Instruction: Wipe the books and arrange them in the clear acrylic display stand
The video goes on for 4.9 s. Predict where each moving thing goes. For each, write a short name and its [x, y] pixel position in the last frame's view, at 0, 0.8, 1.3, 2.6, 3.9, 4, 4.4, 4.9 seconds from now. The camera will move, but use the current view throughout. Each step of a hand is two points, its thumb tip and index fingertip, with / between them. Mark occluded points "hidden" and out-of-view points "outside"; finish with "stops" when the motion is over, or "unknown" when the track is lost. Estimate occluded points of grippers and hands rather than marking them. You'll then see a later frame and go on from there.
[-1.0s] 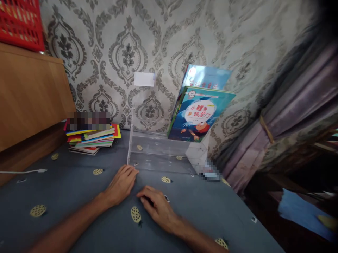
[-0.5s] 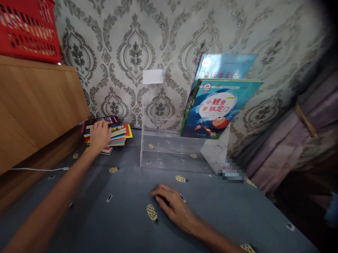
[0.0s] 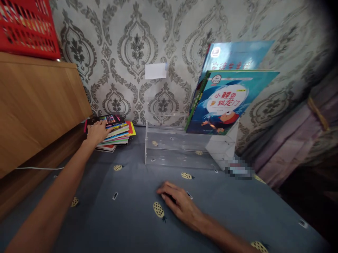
magenta and black book with purple starburst cover: [104, 124] [100, 132] [114, 172] [191, 251] [188, 247] [189, 249] [191, 249] [192, 250]
left hand: [112, 125]/[106, 124] [104, 139]/[107, 136] [109, 179]/[114, 172] [152, 232]/[174, 236] [149, 229]/[171, 230] [149, 229]/[171, 230] stops
right hand: [162, 193]/[156, 196] [162, 196]/[156, 199] [160, 198]/[154, 199] [165, 221]/[154, 213] [201, 237]/[187, 219] [205, 244]/[189, 224] outside outside

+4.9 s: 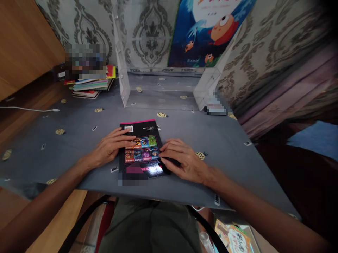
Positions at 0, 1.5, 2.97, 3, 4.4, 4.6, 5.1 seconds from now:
magenta and black book with purple starburst cover: [142, 148] [147, 137] [156, 108] [156, 108] [160, 128] [161, 129] [171, 141]
left hand: [121, 142]/[136, 144] [126, 138]/[137, 133] [135, 104]/[142, 104] [135, 104]/[143, 104] [146, 119]/[145, 116] [147, 121]/[143, 112] [156, 131]/[155, 123]
right hand: [161, 160]/[158, 161] [172, 150]/[165, 142] [174, 117]/[166, 116] [174, 117]/[166, 116] [178, 125]/[171, 125] [178, 125]/[175, 117] [186, 138]/[184, 130]

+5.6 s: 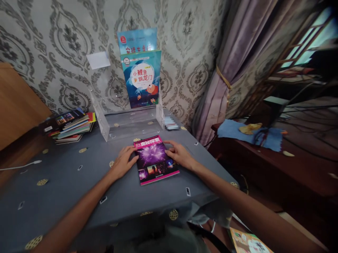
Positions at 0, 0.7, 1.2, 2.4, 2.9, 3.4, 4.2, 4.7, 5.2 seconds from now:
magenta and black book with purple starburst cover: [154, 159] [162, 160] [161, 159] [161, 159] [162, 161] [163, 160] [165, 158] [166, 158] [169, 156]
left hand: [137, 156]/[139, 150] [145, 156]/[150, 152] [144, 156]/[147, 156] [173, 196]/[181, 192] [173, 156]/[178, 154] [164, 143]/[169, 142] [181, 171]/[188, 168] [189, 176]/[190, 169] [189, 175]/[190, 169]
right hand: [165, 151]/[161, 143] [149, 151]/[139, 148] [165, 142]/[159, 137] [165, 141]/[160, 138] [168, 136]/[162, 134] [168, 133]/[162, 132] [161, 133]/[156, 134] [167, 128]/[164, 133] [171, 132]/[170, 138]

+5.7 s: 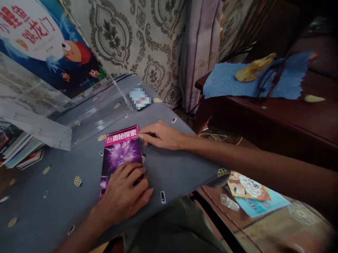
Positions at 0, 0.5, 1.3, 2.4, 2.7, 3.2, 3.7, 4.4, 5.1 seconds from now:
magenta and black book with purple starburst cover: [121, 160] [114, 156] [113, 154] [110, 162] [109, 161] [106, 161] [110, 163] stops
left hand: [150, 183]/[147, 183] [138, 146]/[135, 142] [138, 143]/[133, 143] [121, 188]/[120, 175] [119, 187]/[121, 177] [120, 189]/[121, 177] [102, 160]/[106, 152] [101, 152]/[103, 142] [96, 153]/[98, 144]
right hand: [139, 135]/[144, 144] [142, 126]/[138, 130] [142, 125]/[135, 125] [125, 142]/[119, 135] [125, 144]/[120, 137] [124, 172]/[120, 155] [121, 189]/[116, 162] [111, 153]/[115, 133] [123, 181]/[122, 152]

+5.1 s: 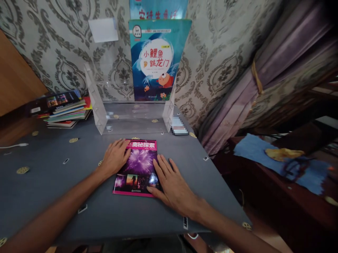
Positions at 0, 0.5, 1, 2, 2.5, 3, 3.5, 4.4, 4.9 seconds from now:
magenta and black book with purple starburst cover: [138, 165] [137, 165] [136, 164] [142, 164] [142, 166] [142, 166] [142, 167] [144, 165] [145, 163]
left hand: [128, 149]/[130, 141] [128, 145]/[125, 137] [129, 144]/[128, 137] [131, 148]/[131, 141] [127, 149]/[131, 143] [126, 151]/[134, 143] [128, 150]/[135, 143] [157, 162]/[163, 158] [157, 189]/[168, 188]
right hand: [146, 187]/[151, 161] [147, 188]/[152, 161] [154, 175]/[151, 161] [127, 167]/[129, 147] [129, 164]/[132, 146] [130, 161]/[137, 143] [151, 145]/[147, 139] [155, 138]/[150, 140] [155, 139]/[150, 140]

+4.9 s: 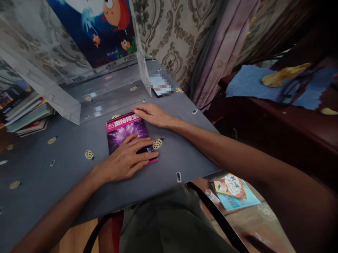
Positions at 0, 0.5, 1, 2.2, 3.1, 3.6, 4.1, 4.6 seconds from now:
magenta and black book with purple starburst cover: [129, 139] [129, 141] [128, 141] [127, 137] [123, 111] [125, 111] [124, 115] [124, 120]
left hand: [146, 159]/[158, 155] [128, 170]/[138, 161] [111, 188]/[119, 175] [116, 130]/[115, 127] [98, 107]/[108, 101] [105, 112]/[110, 106] [108, 121]/[112, 112] [105, 124]/[111, 114]
right hand: [133, 111]/[130, 113] [133, 125]/[129, 121] [122, 214]/[114, 177] [143, 144]/[139, 126] [138, 97]/[134, 92] [139, 100]/[135, 97] [137, 104]/[135, 106] [134, 109]/[133, 110]

